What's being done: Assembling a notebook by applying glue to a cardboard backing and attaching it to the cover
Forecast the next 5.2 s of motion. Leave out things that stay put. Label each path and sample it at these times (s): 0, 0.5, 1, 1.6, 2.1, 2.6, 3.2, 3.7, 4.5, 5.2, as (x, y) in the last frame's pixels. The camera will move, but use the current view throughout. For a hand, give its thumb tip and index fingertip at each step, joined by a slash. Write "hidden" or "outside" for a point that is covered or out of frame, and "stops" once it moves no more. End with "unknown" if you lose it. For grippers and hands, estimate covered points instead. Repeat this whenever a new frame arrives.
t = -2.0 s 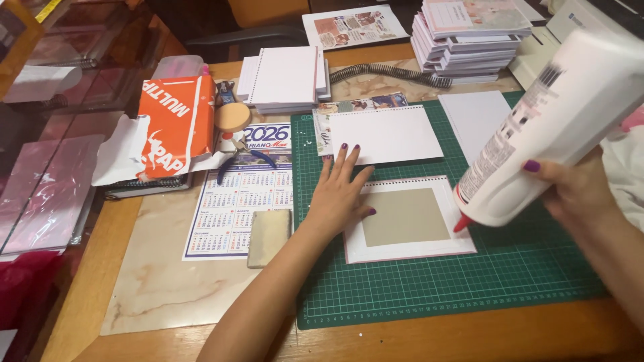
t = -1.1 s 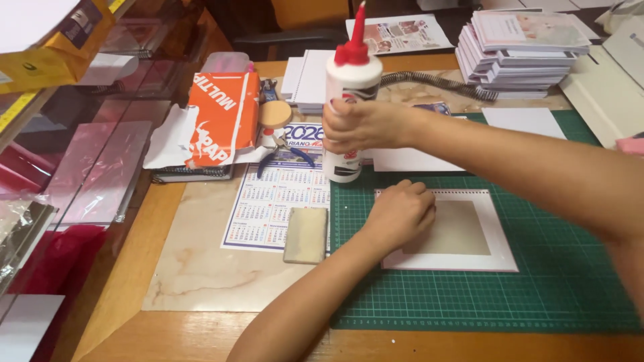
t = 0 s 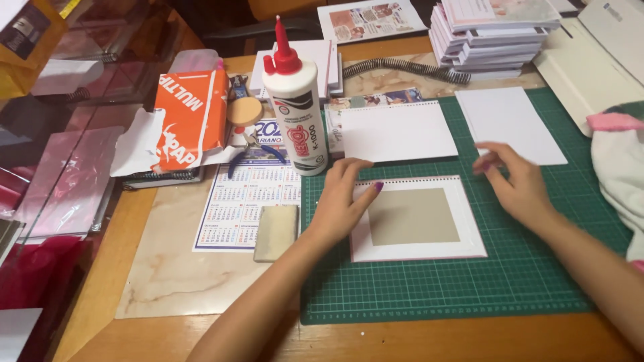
punched notebook cover with grey cardboard centre: (414, 216) (414, 216) (414, 216) (414, 216) (427, 215) (436, 207) (418, 143) (409, 168) stops
left hand: (376, 184)/(370, 164) (341, 194)/(337, 170) (329, 193)/(333, 173) (338, 203)/(335, 176) (341, 203)/(339, 177) (326, 194)/(332, 174) (406, 156)/(379, 140) (394, 165)/(381, 122) (396, 166)/(386, 124) (396, 165)/(387, 121)
right hand: (486, 166)/(476, 148) (490, 194)/(497, 157) (501, 190)/(502, 163) (507, 188)/(511, 163) (490, 185)/(500, 159) (505, 182)/(513, 153) (488, 178)/(513, 151) (504, 129)/(491, 104) (494, 148)/(480, 115) (492, 160)/(470, 134)

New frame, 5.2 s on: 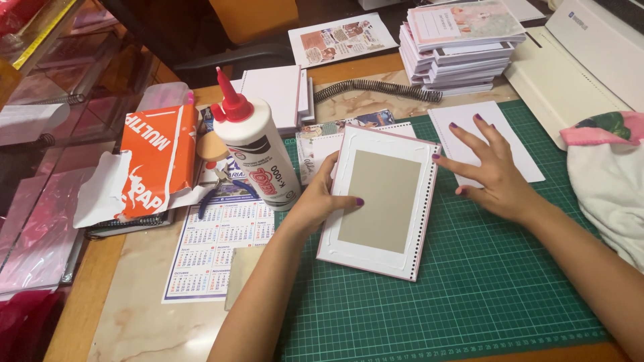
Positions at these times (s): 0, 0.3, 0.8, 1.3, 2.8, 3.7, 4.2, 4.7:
punched notebook cover with grey cardboard centre: (379, 201) (378, 200) (381, 199) (378, 196) (370, 176) (381, 189) (382, 191) (379, 184)
left hand: (361, 202)/(351, 153) (360, 201)/(349, 151) (362, 200)/(352, 151) (358, 198)/(347, 148) (352, 185)/(331, 151) (365, 192)/(343, 145) (366, 193)/(347, 145) (363, 189)/(341, 143)
right hand: (458, 190)/(436, 162) (458, 206)/(435, 178) (434, 232)/(406, 196) (452, 210)/(429, 176) (457, 245)/(426, 222) (469, 125)/(421, 126) (461, 125)/(417, 130) (455, 182)/(418, 173)

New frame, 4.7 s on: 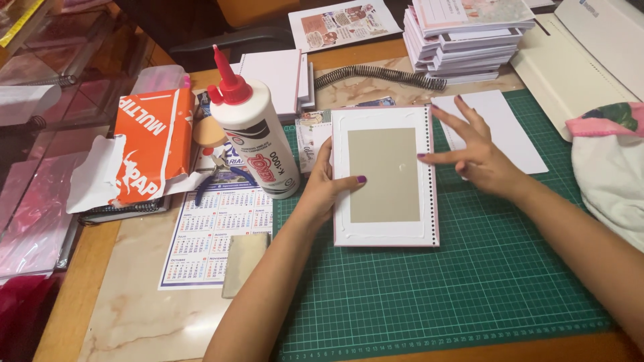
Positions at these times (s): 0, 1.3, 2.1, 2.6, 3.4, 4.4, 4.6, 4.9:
left hand: (366, 179)/(344, 132) (355, 173)/(332, 136) (354, 174)/(334, 137) (355, 176)/(335, 137) (359, 179)/(338, 138) (373, 177)/(343, 129) (376, 179)/(347, 131) (378, 180)/(352, 130)
right hand: (461, 174)/(423, 164) (454, 255)/(423, 222) (452, 243)/(424, 209) (444, 221)/(417, 186) (437, 181)/(416, 150) (409, 148)/(409, 112) (402, 150)/(400, 113) (381, 154)/(374, 114)

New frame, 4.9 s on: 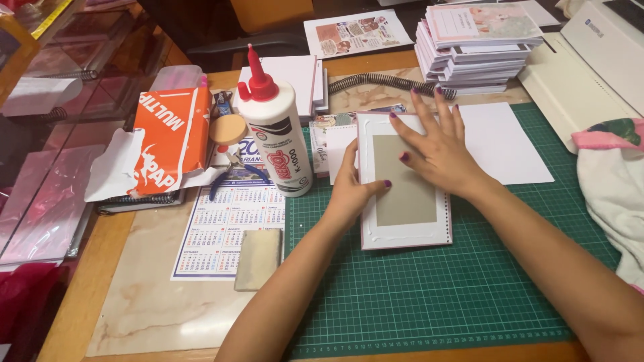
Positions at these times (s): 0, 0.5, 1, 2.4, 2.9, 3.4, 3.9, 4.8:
punched notebook cover with grey cardboard centre: (404, 180) (403, 179) (404, 181) (403, 182) (400, 180) (403, 145) (395, 140) (399, 143)
left hand: (391, 182)/(367, 133) (390, 181)/(366, 132) (390, 184)/(367, 134) (392, 183)/(368, 136) (382, 184)/(361, 145) (388, 157)/(364, 143) (385, 154)/(358, 140) (395, 157)/(364, 141)
right hand: (395, 157)/(388, 119) (386, 158)/(378, 127) (382, 160)/(373, 126) (417, 169)/(412, 132) (457, 207)/(426, 186) (490, 183)/(465, 162) (461, 205)/(442, 170) (426, 248)/(410, 205)

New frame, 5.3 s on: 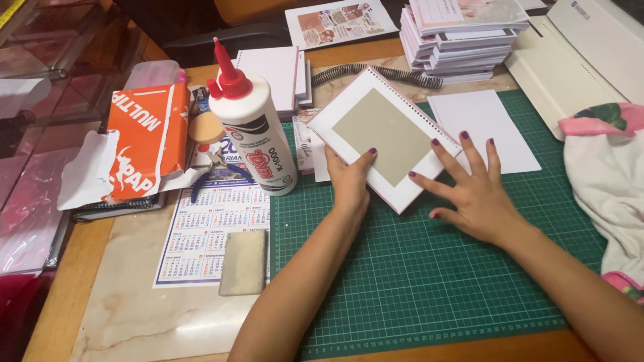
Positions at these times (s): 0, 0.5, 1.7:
punched notebook cover with grey cardboard centre: (383, 137) (402, 146) (424, 153)
left hand: (380, 152)/(349, 136) (386, 157)/(368, 129) (387, 161)/(363, 126)
right hand: (425, 218)/(415, 177) (457, 188)/(444, 140) (460, 137)/(490, 89)

